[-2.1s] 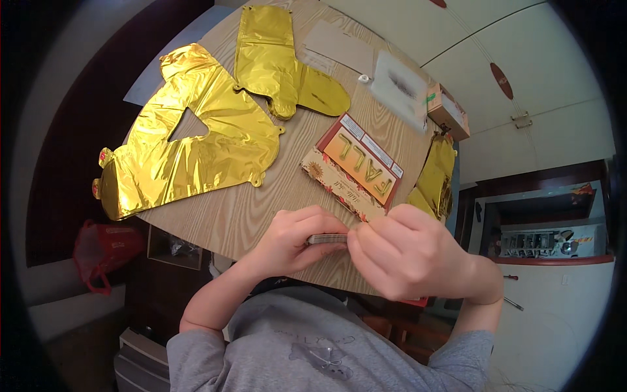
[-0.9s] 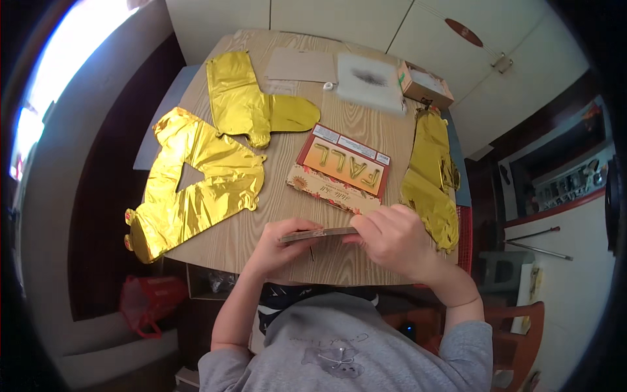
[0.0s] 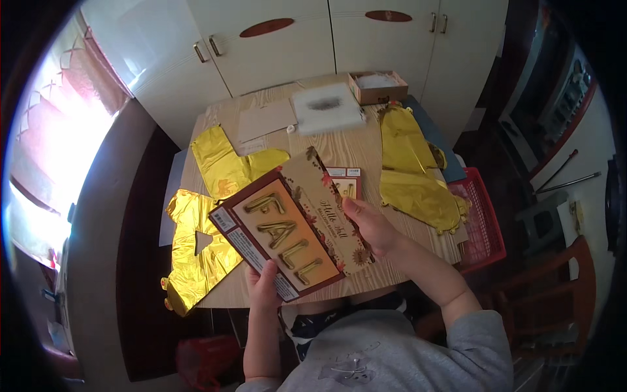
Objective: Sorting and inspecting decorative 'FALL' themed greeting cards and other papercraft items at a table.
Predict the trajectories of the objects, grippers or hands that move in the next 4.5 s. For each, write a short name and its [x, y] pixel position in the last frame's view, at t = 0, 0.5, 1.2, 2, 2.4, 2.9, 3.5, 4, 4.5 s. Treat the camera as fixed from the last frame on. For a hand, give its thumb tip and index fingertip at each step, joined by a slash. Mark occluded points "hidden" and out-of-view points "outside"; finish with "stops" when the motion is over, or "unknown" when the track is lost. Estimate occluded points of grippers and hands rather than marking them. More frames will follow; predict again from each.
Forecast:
stack of FALL printed cards: [292, 225] [293, 273] [278, 279] [275, 270] [278, 268] [292, 258] [269, 248] [288, 259] [307, 231]
left hand: [269, 262]/[268, 247] [278, 307]/[279, 295] [272, 323]/[258, 310] [264, 316]/[249, 299] [266, 312]/[254, 295] [276, 298]/[260, 285] [251, 297]/[241, 275] [269, 298]/[268, 276] [276, 307]/[274, 291]
right hand: [339, 203]/[322, 205] [335, 267]/[333, 254] [332, 264]/[333, 256] [337, 271]/[328, 273] [333, 267]/[327, 266] [320, 232]/[313, 228] [323, 281]/[310, 268] [318, 259]/[320, 234] [344, 224]/[347, 208]

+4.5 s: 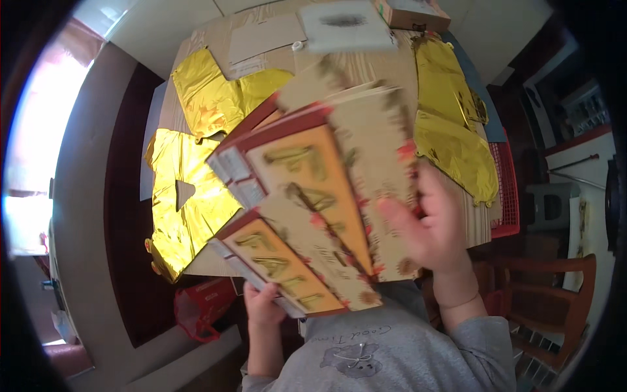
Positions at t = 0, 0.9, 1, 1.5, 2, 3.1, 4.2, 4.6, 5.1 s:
stack of FALL printed cards: [318, 191] [295, 212] [280, 212] [276, 212] [274, 234] [275, 206] [204, 222] [190, 240] [215, 228]
left hand: [274, 283]/[272, 259] [267, 254]/[255, 225] [262, 255]/[247, 229] [257, 254]/[239, 234] [264, 287]/[234, 278] [247, 265]/[218, 247] [199, 276]/[170, 269] [181, 290]/[163, 278] [204, 277]/[181, 267]
right hand: [384, 201]/[388, 172] [346, 214]/[345, 185] [346, 215]/[352, 178] [361, 219]/[359, 189] [358, 217]/[367, 211] [356, 213]/[346, 216] [365, 219]/[367, 213] [387, 256]/[381, 247] [377, 295]/[376, 292]

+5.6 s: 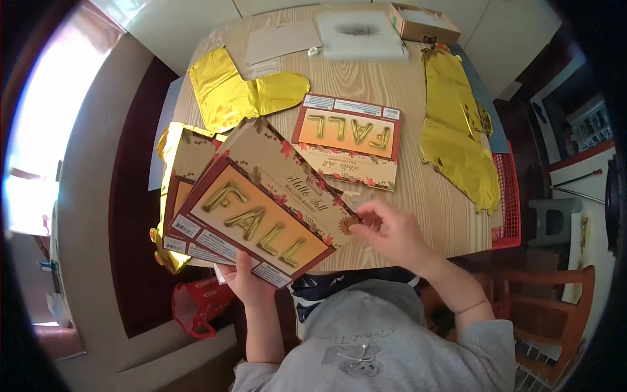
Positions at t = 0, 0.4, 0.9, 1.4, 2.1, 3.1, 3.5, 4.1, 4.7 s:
stack of FALL printed cards: [257, 206] [250, 211] [266, 211] [282, 206] [141, 289] [281, 191] [275, 198] [297, 151] [284, 217]
left hand: [242, 254]/[222, 235] [232, 257]/[215, 238] [252, 263]/[232, 242] [251, 261]/[239, 239] [147, 320]/[142, 302] [263, 225]/[262, 210] [276, 217]/[270, 206] [284, 186]/[282, 173] [284, 270]/[264, 243]
right hand: [356, 230]/[361, 212] [351, 241]/[353, 217] [340, 201]/[347, 191] [351, 172]/[352, 160] [264, 210]/[266, 208] [338, 171]/[327, 152] [341, 174]/[333, 161] [356, 142]/[348, 130] [348, 201]/[348, 195]

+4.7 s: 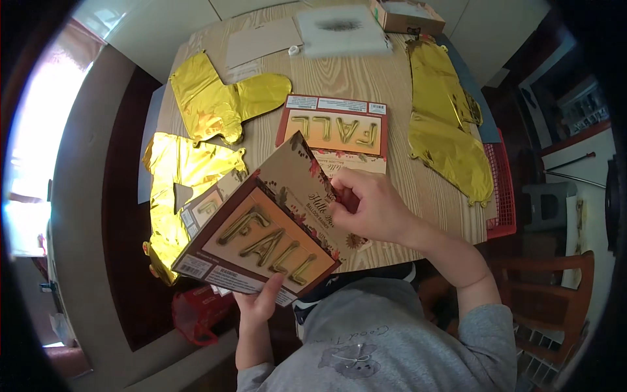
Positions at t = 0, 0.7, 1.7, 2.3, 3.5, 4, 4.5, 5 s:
stack of FALL printed cards: [272, 223] [274, 226] [273, 223] [268, 224] [230, 233] [204, 227] [205, 245] [202, 201]
left hand: [276, 277]/[254, 250] [273, 276]/[262, 244] [269, 267]/[255, 240] [263, 267]/[249, 239] [211, 277]/[206, 277] [215, 284]/[197, 268] [208, 273]/[178, 262] [207, 263]/[206, 254]
right hand: [336, 204]/[336, 197] [340, 217]/[330, 220] [326, 206]/[321, 200] [321, 217]/[313, 192] [262, 247]/[259, 222] [253, 220]/[253, 192] [232, 234]/[220, 207] [231, 174]/[224, 152]

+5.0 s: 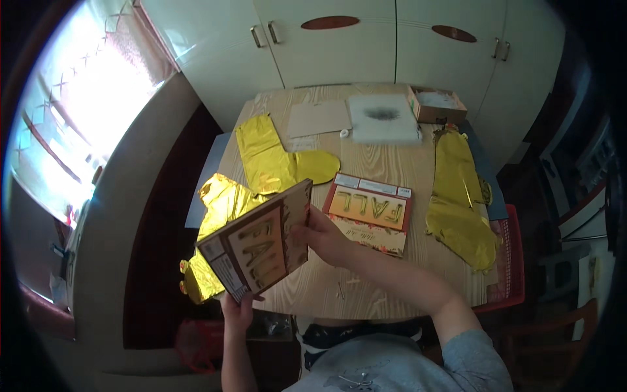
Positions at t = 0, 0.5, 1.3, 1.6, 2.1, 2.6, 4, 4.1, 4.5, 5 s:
stack of FALL printed cards: [260, 240] [315, 114] [321, 115] stops
thin stack of FALL printed cards: [367, 213] [367, 213] [367, 213] [367, 213] [367, 214] [367, 213] [362, 201] [361, 197] stops
left hand: [248, 290]/[249, 283] [280, 115]/[284, 110] [299, 138]/[305, 127] [305, 144]/[306, 134] [323, 222]/[324, 211] [325, 220]/[328, 209] [325, 202]/[324, 191] [332, 197]/[331, 190] [337, 202]/[338, 195] [340, 200]/[341, 194]
right hand: [292, 225]/[287, 208] [395, 209]/[399, 190] [399, 210]/[400, 196] [393, 209]/[401, 188] [410, 220]/[409, 206] [413, 215]/[411, 203] [405, 200]/[403, 187] [405, 194]/[405, 178] [417, 178]/[423, 162] [410, 181]/[409, 174]

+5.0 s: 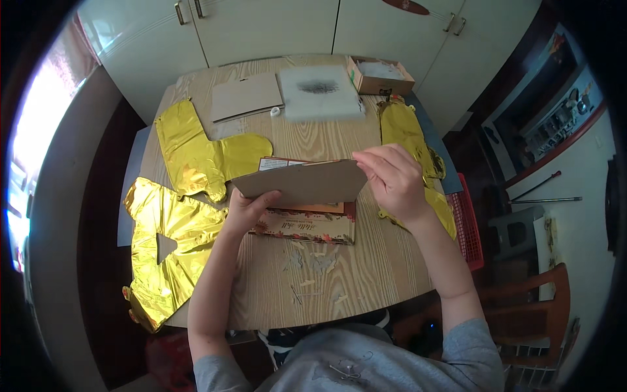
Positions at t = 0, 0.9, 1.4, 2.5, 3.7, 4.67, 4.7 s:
right hand: [363, 165]/[362, 158] [364, 164]/[363, 161] [356, 154]/[358, 154] [326, 258]/[323, 255] [315, 154]/[320, 153] stops

